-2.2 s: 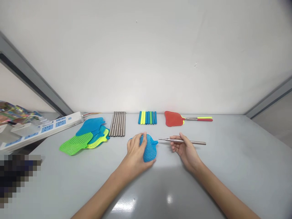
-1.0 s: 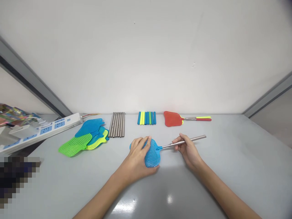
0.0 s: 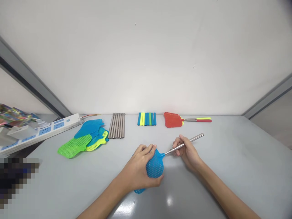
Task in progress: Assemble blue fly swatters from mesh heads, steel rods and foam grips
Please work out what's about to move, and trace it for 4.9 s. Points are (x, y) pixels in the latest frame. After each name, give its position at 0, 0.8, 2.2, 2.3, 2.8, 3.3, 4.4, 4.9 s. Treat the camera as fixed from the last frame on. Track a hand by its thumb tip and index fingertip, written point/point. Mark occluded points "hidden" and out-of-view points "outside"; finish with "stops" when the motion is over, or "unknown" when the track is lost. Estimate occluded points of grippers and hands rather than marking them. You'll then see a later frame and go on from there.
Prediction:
blue mesh swatter head: (152, 167) (148, 157) (151, 157) (149, 155) (141, 153) (141, 155) (142, 152) (141, 149)
steel rod: (184, 144) (180, 144) (179, 126) (177, 120) (174, 120) (172, 120) (172, 120) (173, 115)
left hand: (160, 178)/(160, 147) (150, 147)/(151, 141) (153, 152)/(155, 144) (149, 149)/(150, 141) (143, 146)/(140, 138) (143, 147)/(139, 140) (144, 143)/(143, 138) (143, 142)/(141, 136)
right hand: (182, 134)/(176, 147) (178, 137)/(174, 144) (190, 109)/(192, 106) (190, 100)/(187, 100) (192, 102)/(185, 102) (194, 100)/(185, 96) (189, 103)/(184, 103) (193, 98)/(187, 96)

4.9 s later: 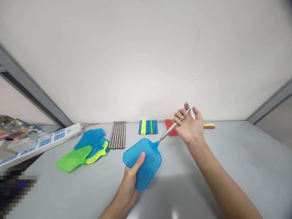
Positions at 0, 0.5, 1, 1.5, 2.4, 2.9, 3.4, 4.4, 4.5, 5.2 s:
blue mesh swatter head: (143, 162) (143, 163) (143, 165) (143, 165) (143, 164) (143, 164) (142, 165) (142, 165) (143, 165) (150, 161)
steel rod: (175, 125) (177, 127) (176, 128) (176, 128) (176, 129) (175, 129) (175, 129) (172, 131) (172, 131) (179, 127)
left hand: (145, 154)/(142, 147) (145, 155)/(140, 147) (146, 155)/(141, 148) (146, 156)/(142, 148) (144, 156)/(143, 148) (145, 156)/(142, 148) (146, 154)/(142, 147) (145, 153)/(144, 150) (146, 154)/(146, 151) (149, 154)/(152, 151)
right hand: (194, 107)/(188, 105) (187, 106)/(193, 118) (186, 108)/(191, 119) (185, 110)/(191, 120) (185, 110)/(191, 120) (186, 109)/(192, 120) (185, 110)/(190, 121) (182, 113)/(186, 123) (181, 113)/(185, 122) (188, 109)/(195, 117)

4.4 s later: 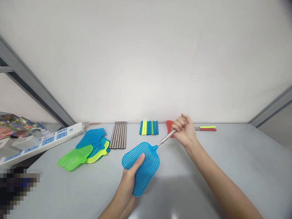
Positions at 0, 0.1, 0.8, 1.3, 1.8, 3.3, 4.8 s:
blue mesh swatter head: (142, 166) (143, 166) (150, 162) (155, 162) (161, 163) (165, 170) (164, 169)
steel rod: (172, 133) (173, 133) (180, 129) (186, 128) (190, 127) (191, 126) (193, 126)
left hand: (145, 155)/(144, 151) (146, 155)/(146, 152) (149, 156)/(152, 152) (151, 159)/(156, 153) (153, 164)/(151, 175) (160, 170)/(161, 179) (159, 169)/(159, 178)
right hand: (183, 115)/(187, 125) (183, 115)/(186, 124) (190, 111)/(196, 119) (195, 109)/(202, 117) (199, 106)/(205, 115) (207, 100)/(204, 107) (209, 102)/(206, 114)

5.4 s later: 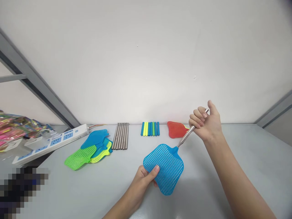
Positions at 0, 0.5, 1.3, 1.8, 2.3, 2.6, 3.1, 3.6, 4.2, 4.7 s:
blue mesh swatter head: (163, 168) (162, 166) (145, 164) (140, 157) (127, 152) (112, 153) (109, 150) stops
steel rod: (193, 127) (191, 128) (174, 133) (173, 130) (164, 139) (154, 145) (147, 151) (149, 151) stops
left hand: (159, 167)/(159, 177) (156, 164)/(161, 171) (143, 155)/(148, 152) (129, 148)/(138, 146) (147, 155)/(148, 151) (128, 149)/(133, 152) (129, 146)/(132, 153) (133, 148)/(137, 155) (136, 149)/(139, 158) (136, 149)/(138, 156)
right hand: (208, 101)/(208, 117) (211, 102)/(207, 117) (187, 108)/(189, 122) (186, 110)/(189, 121) (175, 128)/(180, 135) (169, 135)/(171, 144) (162, 148)/(165, 152) (163, 149)/(167, 151) stops

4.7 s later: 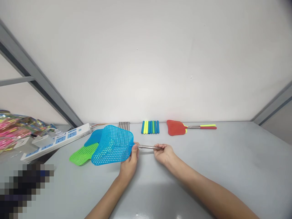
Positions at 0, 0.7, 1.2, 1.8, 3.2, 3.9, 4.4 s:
blue mesh swatter head: (113, 146) (94, 167) (94, 195) (93, 194) (86, 188) (91, 179) (95, 173)
steel rod: (149, 147) (144, 152) (144, 155) (143, 155) (137, 150) (139, 150) (142, 151)
blue foam grip: (158, 127) (158, 127) (158, 127) (159, 127) (167, 138) (166, 139) (169, 141)
left hand: (137, 145)/(139, 151) (132, 151)/(144, 149) (142, 151)/(150, 149) (141, 151)/(149, 149) (129, 146)/(142, 145) (131, 147)/(144, 146) (136, 146)/(147, 147)
right hand: (161, 147)/(166, 147) (157, 141)/(159, 144) (166, 130)/(163, 129) (162, 132)/(166, 125) (175, 135)/(176, 134) (169, 136)/(168, 135) (173, 136)/(173, 135)

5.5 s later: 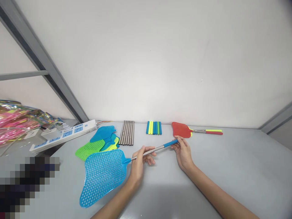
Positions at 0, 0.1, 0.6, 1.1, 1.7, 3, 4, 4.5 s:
blue mesh swatter head: (104, 175) (105, 175) (110, 172) (112, 165) (111, 175) (112, 175) (129, 128) (141, 117)
steel rod: (151, 151) (152, 151) (154, 154) (155, 155) (157, 159) (157, 165) (149, 157) (154, 152)
blue foam grip: (171, 144) (171, 144) (170, 149) (173, 152) (174, 155) (173, 162) (162, 178) (159, 169)
left hand: (146, 147)/(155, 148) (147, 147)/(155, 148) (152, 148)/(159, 150) (151, 147)/(160, 149) (156, 155)/(160, 173) (161, 159)/(156, 171) (148, 144)/(150, 158) (148, 126)/(155, 130)
right hand: (180, 138)/(177, 137) (179, 138)/(176, 138) (176, 139)/(173, 140) (179, 138)/(173, 142) (177, 139)/(171, 144) (174, 146)/(164, 150) (159, 171)/(153, 185) (158, 168)/(159, 174)

